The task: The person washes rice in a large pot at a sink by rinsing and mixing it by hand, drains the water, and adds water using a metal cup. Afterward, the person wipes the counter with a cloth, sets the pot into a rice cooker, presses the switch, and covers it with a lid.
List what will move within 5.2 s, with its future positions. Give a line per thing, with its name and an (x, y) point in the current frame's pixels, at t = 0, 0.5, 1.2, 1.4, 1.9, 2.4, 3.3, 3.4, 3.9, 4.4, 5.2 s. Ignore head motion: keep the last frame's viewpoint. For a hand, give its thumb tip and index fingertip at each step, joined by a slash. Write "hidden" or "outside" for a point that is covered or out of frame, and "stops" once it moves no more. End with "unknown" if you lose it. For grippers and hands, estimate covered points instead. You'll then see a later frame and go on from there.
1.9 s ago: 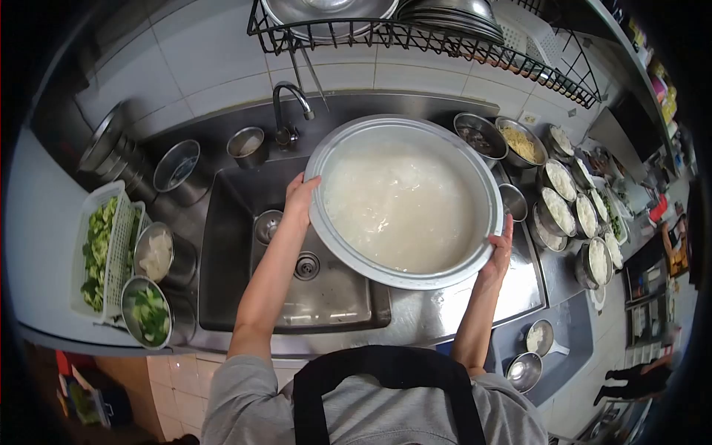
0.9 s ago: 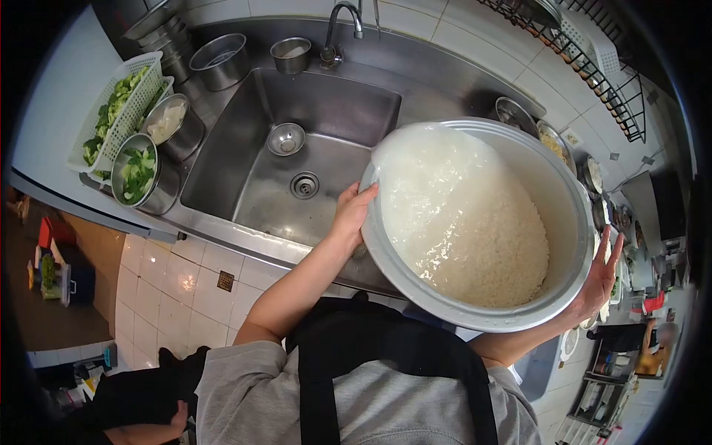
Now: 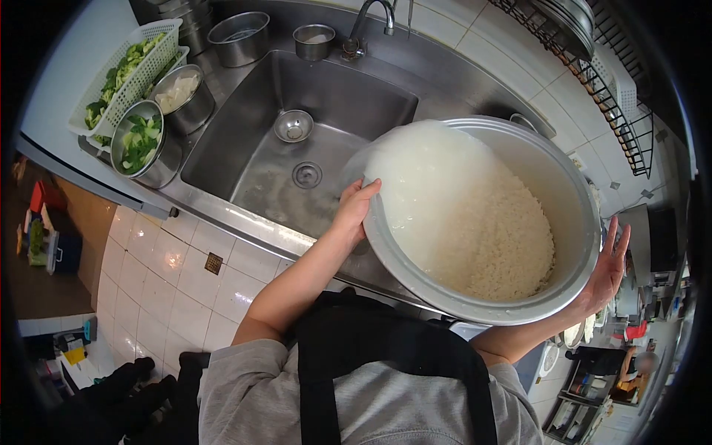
large metal rice pot: (481, 220) (478, 213) (471, 206) (470, 204) (472, 202) (470, 203) (421, 103) (421, 102) (429, 100) (428, 116) (425, 98)
left hand: (381, 176)/(384, 173) (375, 171)/(379, 171) (365, 168)/(375, 171) (364, 168)/(374, 171) unknown
right hand: (622, 253)/(626, 223) (627, 238)/(629, 206) (628, 216)/(630, 181) (630, 209)/(631, 174) (629, 200)/(629, 165) (585, 261)/(587, 240) (483, 153)/(498, 144) (484, 151)/(498, 143) (490, 150)/(507, 140) (500, 159)/(513, 143) (415, 62)/(416, 68)

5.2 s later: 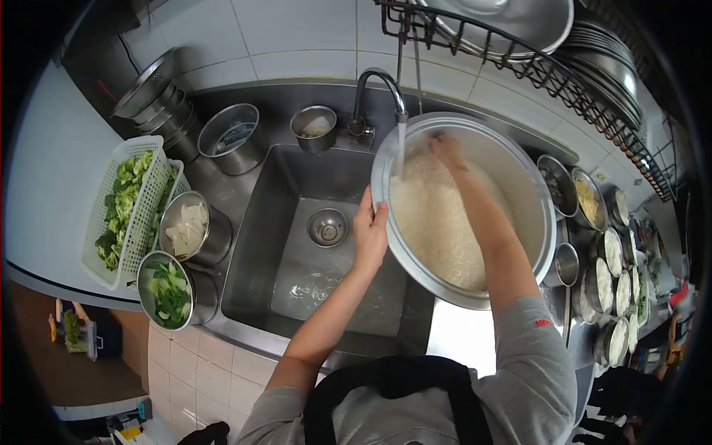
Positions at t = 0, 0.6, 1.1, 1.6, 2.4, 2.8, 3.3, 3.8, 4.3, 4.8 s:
large metal rice pot: (463, 209) (458, 195) (452, 193) stops
left hand: (384, 199)/(376, 181) (377, 154)/(378, 143) (372, 155)/(373, 142) (370, 156)/(369, 143) (368, 155)/(367, 143) stops
right hand: (432, 135)/(433, 139) (445, 257)/(431, 249) (433, 227)/(429, 213) (437, 194)/(435, 175) (416, 244)/(400, 215) (419, 176)/(423, 158) (446, 257)/(465, 218) (402, 230)/(407, 196) (451, 208)/(462, 188) (411, 244)/(424, 208)

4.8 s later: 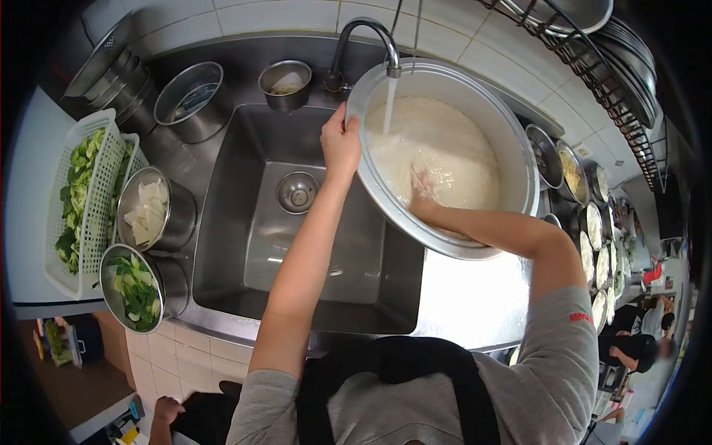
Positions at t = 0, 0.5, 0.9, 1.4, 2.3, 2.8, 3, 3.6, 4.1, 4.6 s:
right hand: (396, 211)/(410, 172) (398, 139)/(399, 121) (461, 149)/(462, 140) (405, 197)/(411, 176) (448, 206)/(451, 171) (388, 152)/(381, 120) (414, 125)/(413, 97) (444, 208)/(449, 186) (379, 162)/(387, 133) (439, 141)/(454, 124)

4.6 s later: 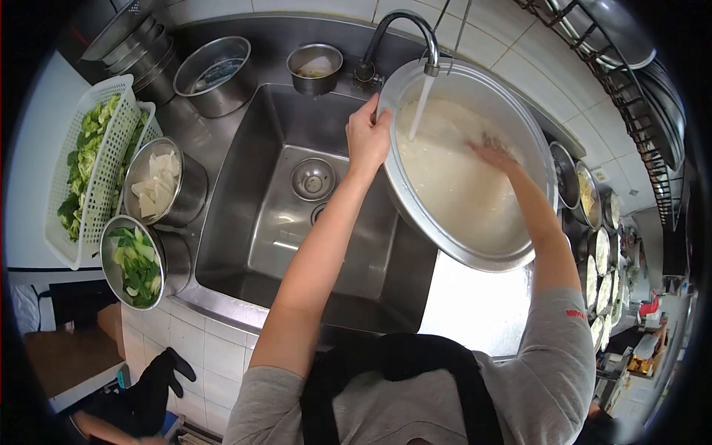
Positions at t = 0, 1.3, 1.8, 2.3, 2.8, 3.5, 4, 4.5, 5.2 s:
large metal rice pot: (466, 165) (468, 165) (467, 165) (467, 164) (460, 180) (457, 172) (459, 176) (451, 177) (453, 186)
left hand: (388, 108)/(376, 92) (388, 107)/(376, 92) (387, 107)/(377, 92) (388, 106)/(376, 92) (382, 113)/(382, 107) (385, 113)/(384, 109) (382, 111)/(381, 107) (377, 113)/(371, 97) (379, 115)/(370, 101)
right hand: (465, 146)/(481, 131) (489, 159)/(492, 160) (419, 204)/(427, 166) (455, 136)/(458, 122) (465, 190)/(462, 172) (339, 186)/(332, 168) (429, 204)/(421, 183) (437, 167)/(430, 149) (485, 145)/(487, 138)

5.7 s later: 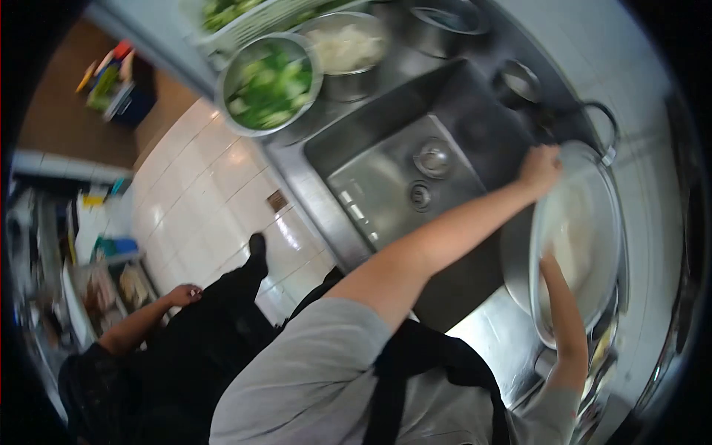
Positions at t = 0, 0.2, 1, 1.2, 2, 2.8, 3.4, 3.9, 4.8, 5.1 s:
large metal rice pot: (565, 245) (574, 243) (574, 247) (575, 247) (580, 237) (586, 253) (584, 253) (578, 239) (564, 289) (538, 345)
left hand: (556, 160)/(559, 150) (562, 161)/(560, 145) (561, 160)/(558, 142) (562, 162)/(558, 146) (567, 152)/(564, 133) (563, 196)/(574, 170) (558, 190)/(553, 154) (545, 140)/(545, 151) (559, 193)/(559, 189) (529, 272)/(531, 257)

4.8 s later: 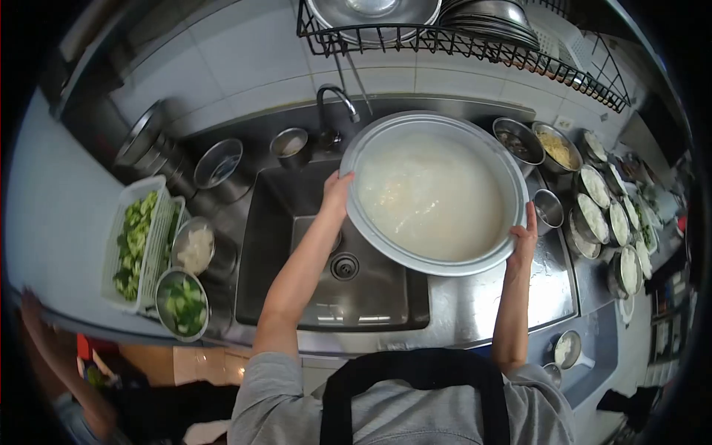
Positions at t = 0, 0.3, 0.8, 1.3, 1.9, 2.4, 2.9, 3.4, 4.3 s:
large metal rice pot: (434, 194) (470, 238) (526, 278) (522, 273) (513, 272) (507, 267) (504, 269) (500, 273) (495, 269)
left hand: (354, 169)/(355, 165) (382, 228)/(377, 220) (438, 287)/(431, 276) (425, 286)/(416, 272) (412, 287)/(408, 275) (405, 285)/(401, 275) (403, 286)/(401, 277) (398, 289)/(398, 279) (393, 284)/(385, 275)
right hand: (512, 227)/(528, 199) (551, 254)/(561, 220) (618, 252)/(620, 223) (629, 224)/(626, 196) (632, 214)/(625, 180) (630, 207)/(624, 171) (630, 198)/(622, 161) (626, 191)/(618, 154) (625, 185)/(618, 147)

